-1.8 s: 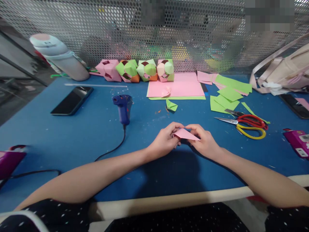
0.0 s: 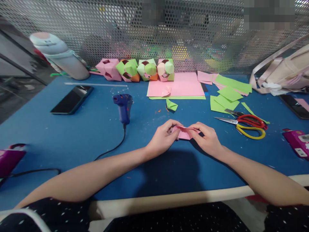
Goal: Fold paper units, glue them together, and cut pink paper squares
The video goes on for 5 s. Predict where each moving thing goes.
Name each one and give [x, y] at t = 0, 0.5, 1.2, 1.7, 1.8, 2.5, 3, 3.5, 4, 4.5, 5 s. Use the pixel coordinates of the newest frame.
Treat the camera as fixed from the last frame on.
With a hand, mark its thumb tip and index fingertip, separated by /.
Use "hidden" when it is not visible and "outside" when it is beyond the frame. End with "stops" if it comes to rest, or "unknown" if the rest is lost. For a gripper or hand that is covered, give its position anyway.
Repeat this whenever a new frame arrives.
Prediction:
pink folded paper unit: [184, 133] [184, 135] [184, 135] [184, 136] [184, 136] [184, 136] [184, 137] [183, 135] [184, 137] stops
left hand: [180, 130]/[182, 127] [180, 129]/[182, 129] [181, 132]/[182, 129] [182, 132]/[184, 130] [182, 131]/[184, 130] [182, 132]/[184, 131] [181, 131]/[183, 132] [182, 129]/[182, 129] [184, 134]/[181, 133] [182, 134]/[184, 135] [183, 131]/[186, 134]
right hand: [191, 132]/[187, 131] [190, 133]/[187, 133] [189, 132]/[186, 134] [189, 133]/[186, 134] [189, 133]/[186, 134] [189, 133]/[185, 133] [189, 133]/[185, 134] [190, 132]/[187, 132] [190, 132]/[191, 133] [190, 139]/[186, 139] [189, 134]/[188, 133]

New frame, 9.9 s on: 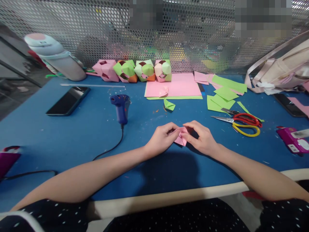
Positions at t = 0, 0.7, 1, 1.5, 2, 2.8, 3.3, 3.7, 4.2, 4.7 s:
right hand: [184, 135]/[182, 130] [183, 134]/[186, 137] [185, 133]/[186, 137] [185, 133]/[187, 138] [184, 134]/[186, 138] [184, 133]/[188, 138] [185, 132]/[187, 138] [185, 133]/[186, 138] [184, 135]/[188, 139] [186, 132]/[189, 139]

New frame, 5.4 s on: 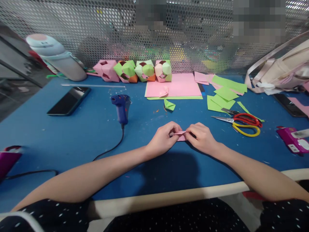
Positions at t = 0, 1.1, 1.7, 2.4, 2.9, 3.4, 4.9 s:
pink folded paper unit: [181, 135] [179, 137] [177, 134] [178, 134] [179, 136] [176, 134] [161, 114]
green folded paper unit: [169, 105] [169, 105] [169, 105] [169, 105] [169, 105] [169, 105] [167, 114]
left hand: [177, 135]/[177, 135] [182, 136]/[179, 136] [182, 134]/[179, 133] [178, 132]/[181, 133] [174, 132]/[180, 133] [173, 131]/[177, 131] [165, 110]/[167, 105]
right hand: [185, 133]/[187, 137] [184, 135]/[187, 140] [185, 134]/[188, 140] [184, 133]/[190, 141] [188, 128]/[184, 130] [172, 120]/[168, 117] [172, 110]/[171, 110]

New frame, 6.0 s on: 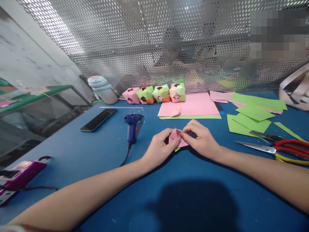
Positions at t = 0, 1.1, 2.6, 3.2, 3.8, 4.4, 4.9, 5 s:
pink folded paper unit: [177, 139] [178, 138] [178, 139] [177, 140] [176, 139] [178, 145] [179, 141] [179, 141]
green folded paper unit: [177, 149] [173, 138] [174, 142] [175, 137] [174, 134] [174, 138] [174, 145] [174, 145]
left hand: [179, 138]/[179, 140] [172, 138]/[178, 131] [177, 134]/[176, 129] [174, 137]/[177, 137] [171, 138]/[173, 136] [176, 141]/[174, 141] [177, 138]/[174, 138] [178, 137]/[177, 138]
right hand: [182, 133]/[184, 137] [184, 132]/[187, 135] [180, 135]/[184, 140] [180, 136]/[182, 141] [180, 138]/[186, 143] [181, 138]/[184, 141] stops

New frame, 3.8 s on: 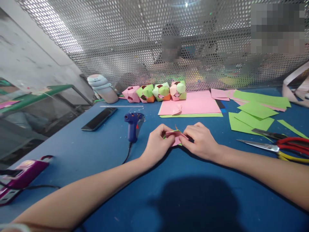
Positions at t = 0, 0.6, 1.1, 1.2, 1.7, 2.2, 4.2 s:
pink folded paper unit: [177, 138] [179, 143] [180, 140] [180, 140] [175, 134] [175, 135] [151, 128]
green folded paper unit: [175, 132] [175, 136] [175, 143] [175, 144] [175, 144] [175, 145] [156, 121]
left hand: [172, 137]/[174, 135] [177, 139]/[175, 139] [177, 136]/[175, 137] [179, 136]/[178, 136] [178, 132]/[175, 136] [177, 133]/[176, 135] [144, 129]/[146, 129]
right hand: [180, 136]/[187, 142] [181, 137]/[185, 139] [181, 134]/[185, 139] [181, 134]/[185, 139] [180, 136]/[182, 133] [181, 134]/[184, 136] unknown

